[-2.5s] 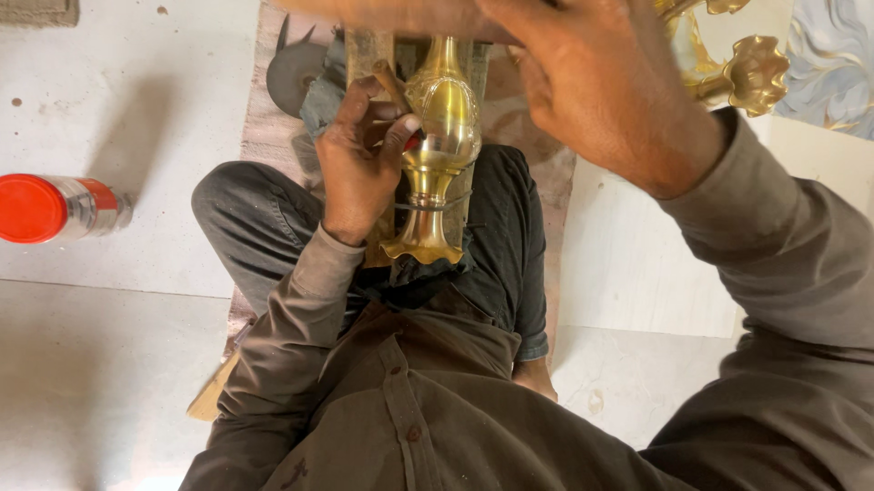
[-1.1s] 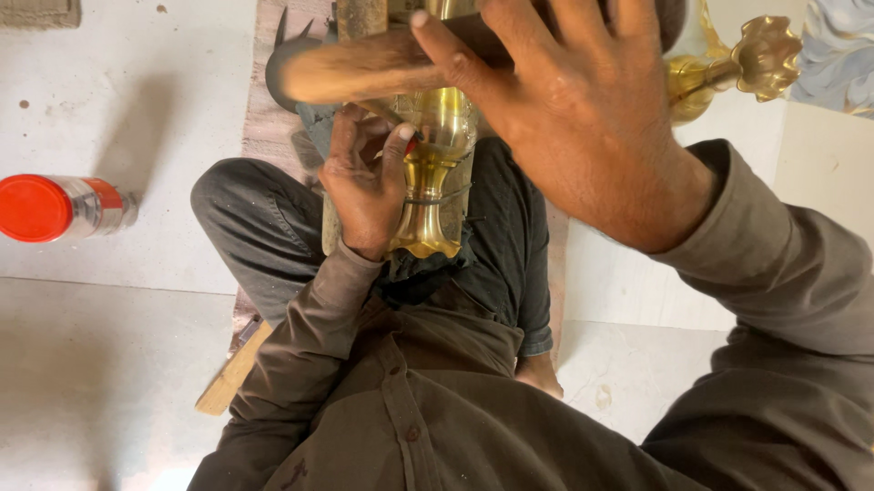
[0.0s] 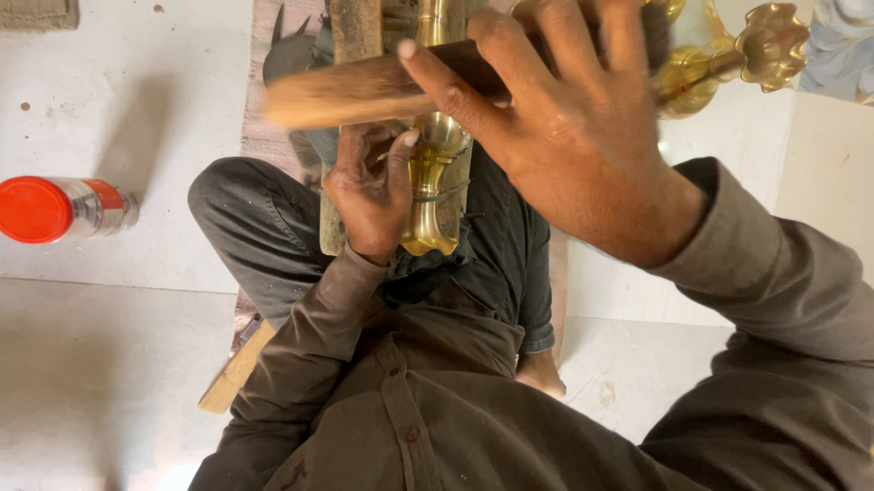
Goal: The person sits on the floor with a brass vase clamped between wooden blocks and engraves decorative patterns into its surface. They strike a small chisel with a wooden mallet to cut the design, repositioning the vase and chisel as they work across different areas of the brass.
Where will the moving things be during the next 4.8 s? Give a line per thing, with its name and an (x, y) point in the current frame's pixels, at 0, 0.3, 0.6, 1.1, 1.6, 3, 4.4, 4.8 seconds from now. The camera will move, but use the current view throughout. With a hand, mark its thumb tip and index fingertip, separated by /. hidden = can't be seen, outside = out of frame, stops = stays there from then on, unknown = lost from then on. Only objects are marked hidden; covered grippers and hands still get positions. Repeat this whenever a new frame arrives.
flat wooden mallet: (462, 74) (409, 84) (492, 88) (443, 126) (454, 158) (520, 130) (598, 93) (556, 91)
left hand: (409, 134)/(389, 122) (413, 140)/(394, 134) (412, 142)/(393, 119) (408, 156)/(403, 148) (414, 166)/(415, 155) (470, 102)/(486, 50) (467, 101)/(485, 56) (470, 106)/(490, 60)
right hand: (488, 97)/(439, 66) (494, 93)/(435, 65) (499, 101)/(446, 73) (505, 135)/(458, 112) (536, 141)/(523, 123) (539, 186)/(549, 127) (590, 134)/(617, 68) (586, 154)/(593, 90)

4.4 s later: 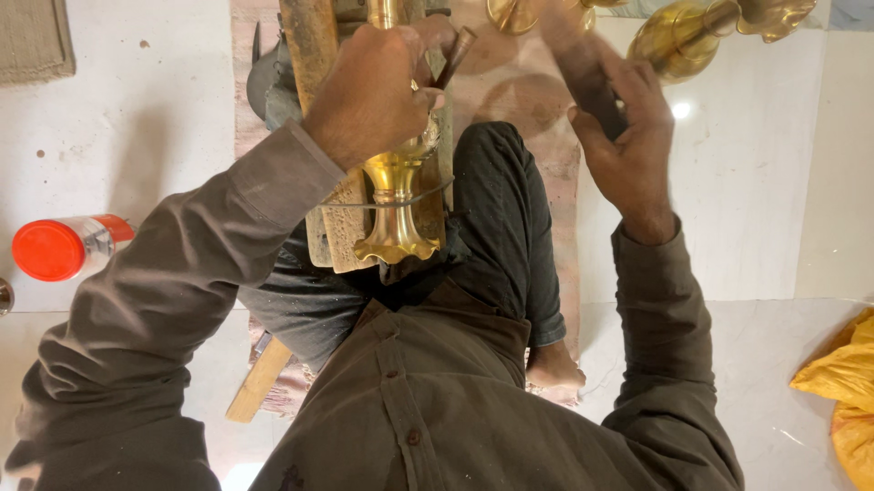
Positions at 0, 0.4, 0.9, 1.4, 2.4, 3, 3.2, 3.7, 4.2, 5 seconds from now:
flat wooden mallet: (582, 68) (539, 72) (583, 81) (599, 83) (581, 96) (572, 112) (593, 99) (549, 118) (557, 130) (596, 146)
small metal chisel: (452, 61) (458, 72) (463, 76) (470, 84) (482, 102) (483, 98) (484, 99) (487, 103) (487, 110) (489, 116)
left hand: (445, 95)/(457, 46) (448, 100)/(463, 50) (455, 103)/(473, 48) (450, 109)/(439, 94) (451, 124)/(438, 109) (460, 119)/(462, 94) (458, 122)/(459, 99) (452, 118)/(445, 97) (458, 127)/(443, 104) (461, 134)/(450, 112)
right hand: (579, 113)/(598, 40) (579, 134)/(576, 66) (563, 136)/(597, 75) (571, 139)/(613, 80) (558, 168)/(593, 118) (554, 170)/(575, 135) (557, 175)/(595, 125) (556, 185)/(576, 129) (554, 190)/(581, 133) (545, 200)/(589, 159)

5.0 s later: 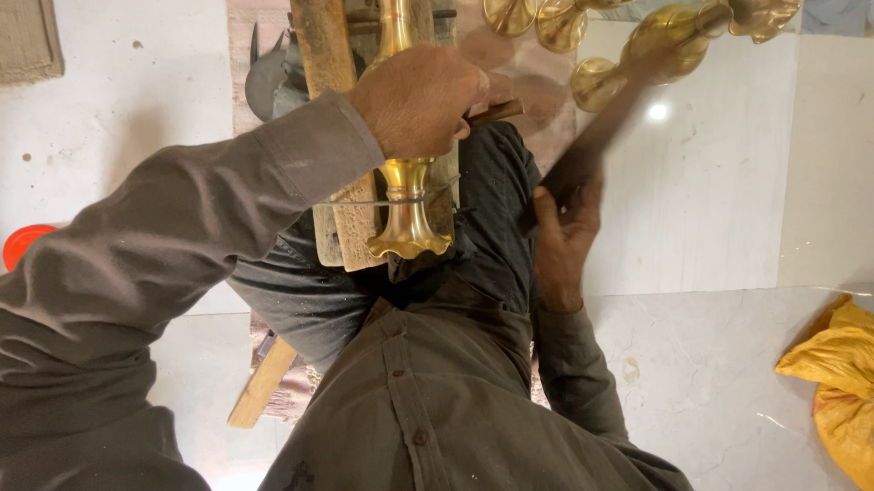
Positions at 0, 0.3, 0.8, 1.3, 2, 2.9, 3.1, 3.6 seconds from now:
flat wooden mallet: (594, 143) (548, 140) (565, 151) (594, 159) (605, 172) (621, 183) (585, 189) (611, 205)
small metal chisel: (490, 115) (491, 114) (492, 122) (491, 126) (489, 136) (482, 143) (480, 146) (472, 156)
left hand: (462, 132)/(452, 111) (464, 135)/(459, 111) (463, 131)/(466, 115) (461, 140)/(464, 113) (458, 149)/(460, 122) (453, 143)/(503, 125) (452, 149)/(500, 133) (437, 150)/(486, 143)
right hand: (545, 196)/(587, 156) (544, 199)/(569, 145) (539, 198)/(574, 157) (542, 199)/(596, 163) (543, 210)/(604, 181) (549, 214)/(605, 190) (542, 211)/(581, 186) (555, 223)/(606, 200)

